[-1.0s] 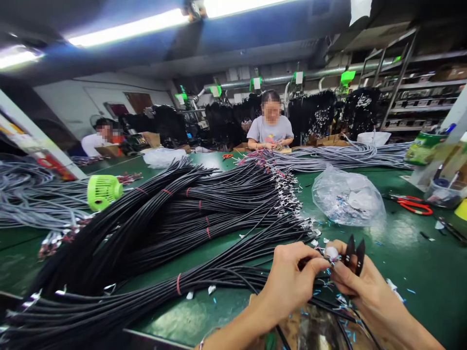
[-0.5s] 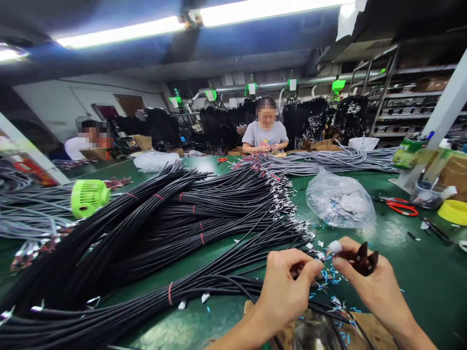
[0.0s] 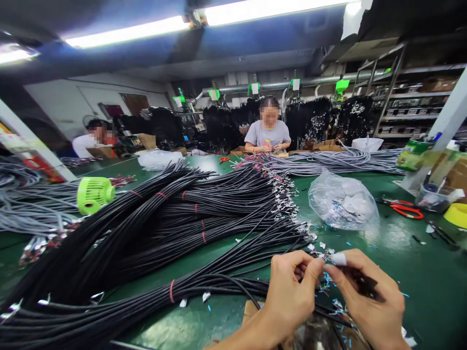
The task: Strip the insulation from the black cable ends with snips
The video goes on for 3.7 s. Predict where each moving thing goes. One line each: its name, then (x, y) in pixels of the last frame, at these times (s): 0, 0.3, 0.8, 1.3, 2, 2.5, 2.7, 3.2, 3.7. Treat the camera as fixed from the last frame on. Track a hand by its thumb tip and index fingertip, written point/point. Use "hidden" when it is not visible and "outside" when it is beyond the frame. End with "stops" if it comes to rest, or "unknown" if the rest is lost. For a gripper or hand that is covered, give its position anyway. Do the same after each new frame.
black snips: (362, 282) (359, 266) (374, 273) (372, 272) (371, 274) (367, 272) (365, 271) (361, 269) (366, 283)
left hand: (321, 259)/(324, 283) (320, 262)/(324, 284) (321, 261)/(323, 280) (325, 269)/(323, 285) (323, 264)/(325, 278) (328, 272)/(326, 275) (326, 268)/(325, 271) (320, 256)/(321, 283) (325, 259)/(322, 286)
right hand: (331, 265)/(334, 268) (341, 256)/(343, 256) (337, 261)/(340, 244) (336, 261)/(335, 249) (335, 261)/(338, 245) unknown

